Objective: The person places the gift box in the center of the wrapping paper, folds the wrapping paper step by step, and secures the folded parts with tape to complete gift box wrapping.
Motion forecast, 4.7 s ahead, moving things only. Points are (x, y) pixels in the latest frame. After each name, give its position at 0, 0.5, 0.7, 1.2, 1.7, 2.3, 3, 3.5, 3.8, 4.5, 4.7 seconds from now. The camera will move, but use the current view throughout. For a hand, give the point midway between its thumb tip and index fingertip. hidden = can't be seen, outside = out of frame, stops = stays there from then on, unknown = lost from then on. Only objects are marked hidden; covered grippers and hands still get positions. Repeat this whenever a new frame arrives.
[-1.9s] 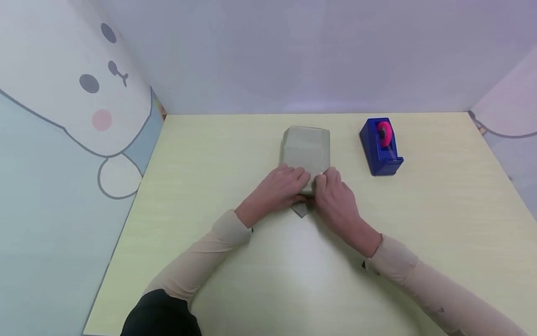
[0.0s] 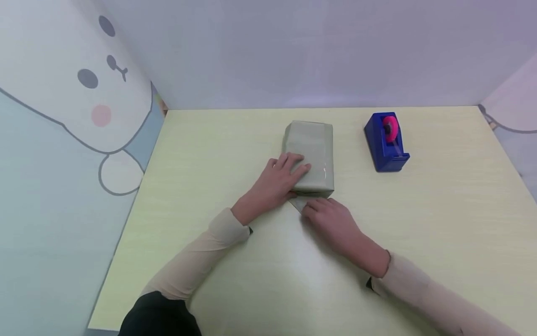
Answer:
right hand: (310, 218) (311, 211) (312, 207) (309, 204) (308, 196) (316, 187) (314, 189) (313, 188) (313, 188) (337, 199) (334, 199)

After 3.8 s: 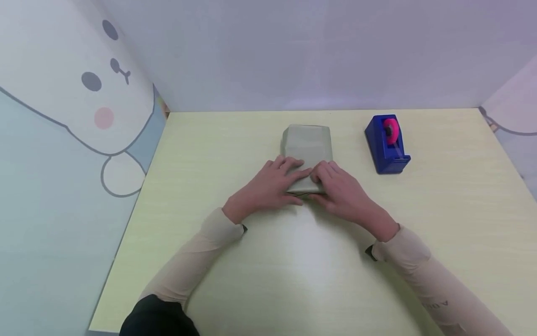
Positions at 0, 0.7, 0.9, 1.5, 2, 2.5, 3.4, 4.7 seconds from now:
left hand: (309, 187) (312, 186) (313, 186) (312, 185) (317, 191) (320, 188) (288, 189) (312, 182)
right hand: (314, 190) (338, 200) (335, 201) (322, 191) (319, 190) (321, 191) (320, 190) (316, 193)

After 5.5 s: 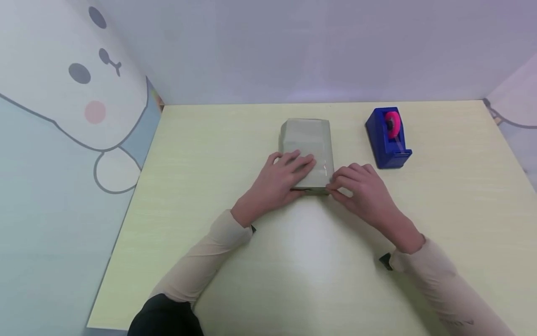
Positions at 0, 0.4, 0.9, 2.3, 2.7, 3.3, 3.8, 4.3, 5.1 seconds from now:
piece of clear tape: hidden hidden hidden hidden (405, 155) (392, 168) (381, 179) (330, 197) (309, 189)
right hand: (332, 192) (334, 192) (330, 182) (409, 144) (409, 158) unknown

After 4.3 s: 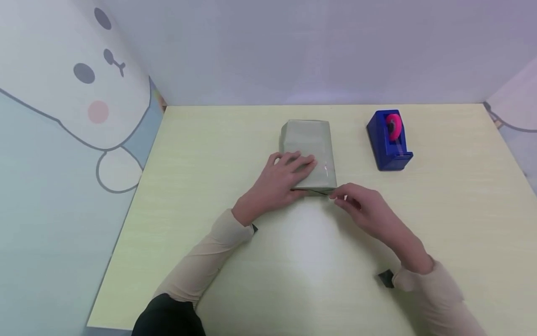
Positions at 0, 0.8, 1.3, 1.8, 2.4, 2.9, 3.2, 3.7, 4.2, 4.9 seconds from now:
piece of clear tape: (331, 198) (310, 190) (309, 190) (310, 190) hidden hidden hidden hidden hidden hidden
left hand: (313, 179) (313, 179) (311, 180) (311, 179) (312, 179) (312, 179) (313, 179) (313, 178) (312, 177) (293, 155)
right hand: (337, 201) (312, 197) (308, 194) (309, 192) (311, 188) (316, 190) (319, 193) (322, 192) (324, 190) (339, 176)

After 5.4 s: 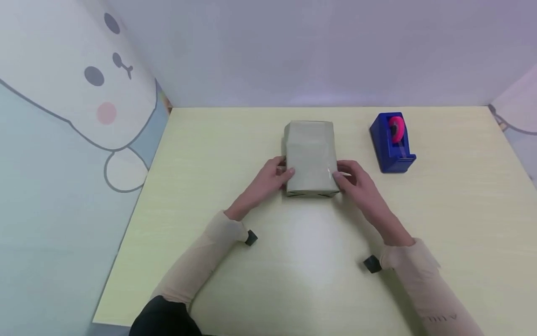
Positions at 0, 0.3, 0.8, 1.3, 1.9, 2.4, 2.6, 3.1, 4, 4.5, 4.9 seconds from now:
gift box in grey-green wrapping paper: (311, 159) (313, 168) (319, 190) (317, 191) (314, 189) stops
left hand: (292, 164) (291, 176) (288, 201) (292, 186) (297, 174) (290, 169) (289, 169) (286, 167) (323, 211) (320, 199) (319, 198)
right hand: (337, 168) (341, 185) (343, 214) (340, 193) (333, 179) (338, 173) (339, 174) (339, 173) (339, 173) (341, 174) (338, 202)

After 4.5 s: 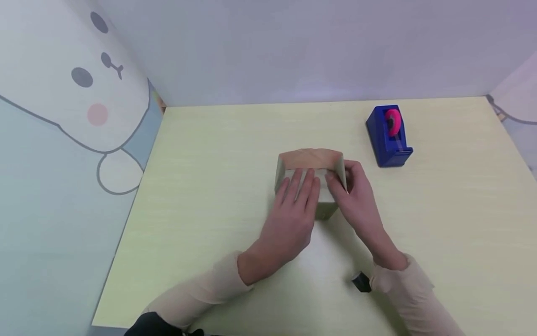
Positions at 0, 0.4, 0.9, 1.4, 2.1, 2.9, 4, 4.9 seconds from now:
left hand: (315, 196) (314, 196) (313, 195) (320, 199) (296, 198) (309, 195) (311, 199) (311, 203)
right hand: (336, 170) (333, 200) (340, 204) (331, 206) (332, 206) (335, 207) (333, 183) (347, 180)

